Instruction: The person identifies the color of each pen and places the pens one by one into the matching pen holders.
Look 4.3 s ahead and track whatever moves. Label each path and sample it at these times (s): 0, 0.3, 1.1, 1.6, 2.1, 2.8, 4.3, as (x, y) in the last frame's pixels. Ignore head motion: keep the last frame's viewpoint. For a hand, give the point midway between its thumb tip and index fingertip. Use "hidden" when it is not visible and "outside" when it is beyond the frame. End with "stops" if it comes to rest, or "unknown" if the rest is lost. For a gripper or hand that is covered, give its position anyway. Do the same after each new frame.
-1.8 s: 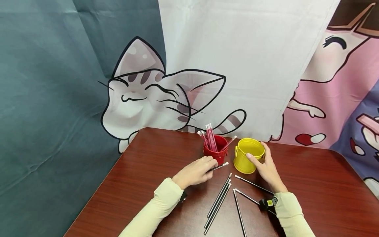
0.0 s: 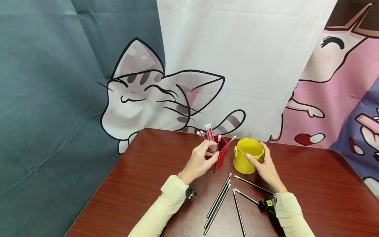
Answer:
black pencil with white eraser: (217, 154) (225, 146) (244, 131) (246, 130) (246, 140) (247, 145) (252, 144)
left hand: (218, 151) (226, 145) (246, 126) (247, 126) (247, 137) (249, 145) (245, 150)

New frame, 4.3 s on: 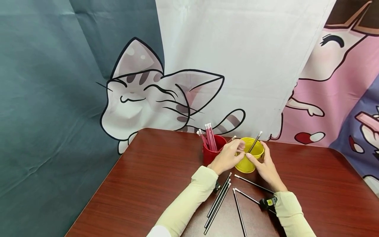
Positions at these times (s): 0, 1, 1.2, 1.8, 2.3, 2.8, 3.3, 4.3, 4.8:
black pencil with white eraser: (220, 194) (220, 194) (220, 194) (219, 193) (218, 194) (218, 191) (223, 176) (225, 161) (232, 147)
left hand: (245, 150) (227, 172) (224, 177) (222, 187) (222, 190) (223, 186) (227, 171) (226, 158) (234, 145)

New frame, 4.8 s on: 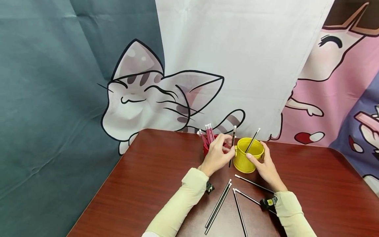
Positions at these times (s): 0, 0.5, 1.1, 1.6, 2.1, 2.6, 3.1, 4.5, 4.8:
black pencil with white eraser: (232, 147) (243, 129) (243, 129) (245, 139) (245, 145) (245, 146) (259, 152) stops
left hand: (234, 144) (245, 127) (245, 127) (247, 139) (246, 147) (245, 148) (242, 151) (220, 192) (221, 193)

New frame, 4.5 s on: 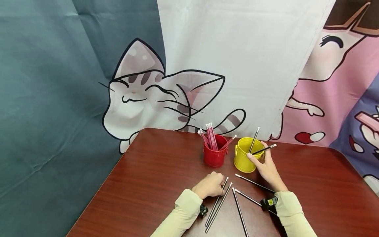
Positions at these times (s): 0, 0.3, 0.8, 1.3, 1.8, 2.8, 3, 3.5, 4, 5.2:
black pencil with white eraser: (217, 201) (217, 201) (216, 199) (219, 188) (221, 178) (226, 163) (227, 161) (243, 138) (250, 129) (245, 146)
left hand: (220, 191) (221, 192) (222, 190) (224, 179) (225, 168) (228, 159) (230, 157) (245, 135) (254, 125) (246, 147)

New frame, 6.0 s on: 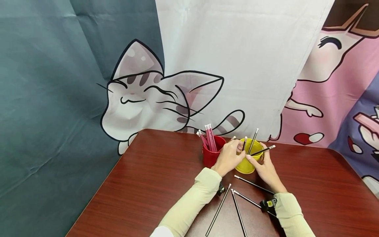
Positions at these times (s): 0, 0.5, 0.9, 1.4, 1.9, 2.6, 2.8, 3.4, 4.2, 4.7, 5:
black pencil with white eraser: (219, 210) (219, 210) (219, 210) (219, 211) (216, 213) (226, 176) (226, 173) (235, 151) (247, 133) (242, 145) (243, 147)
left hand: (244, 149) (234, 168) (226, 194) (223, 204) (222, 208) (228, 174) (227, 171) (237, 149) (248, 134) (243, 147) (244, 149)

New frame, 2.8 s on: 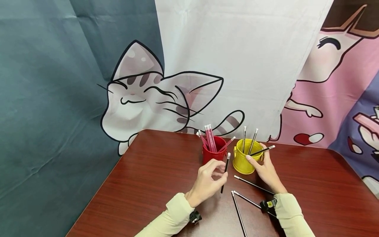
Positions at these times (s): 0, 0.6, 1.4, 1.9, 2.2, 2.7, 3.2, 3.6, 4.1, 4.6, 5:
black pencil with white eraser: (226, 173) (235, 151) (246, 134) (242, 146) (243, 147) (244, 148) (258, 153) stops
black pencil with white eraser: (239, 216) (239, 216) (239, 216) (239, 216) (239, 216) (239, 216) (239, 216) (236, 216) (228, 221) (228, 217) (229, 206)
left hand: (227, 171) (237, 149) (248, 134) (243, 148) (243, 149) (242, 153) (234, 189) (232, 204) (231, 211) (232, 207) (232, 193)

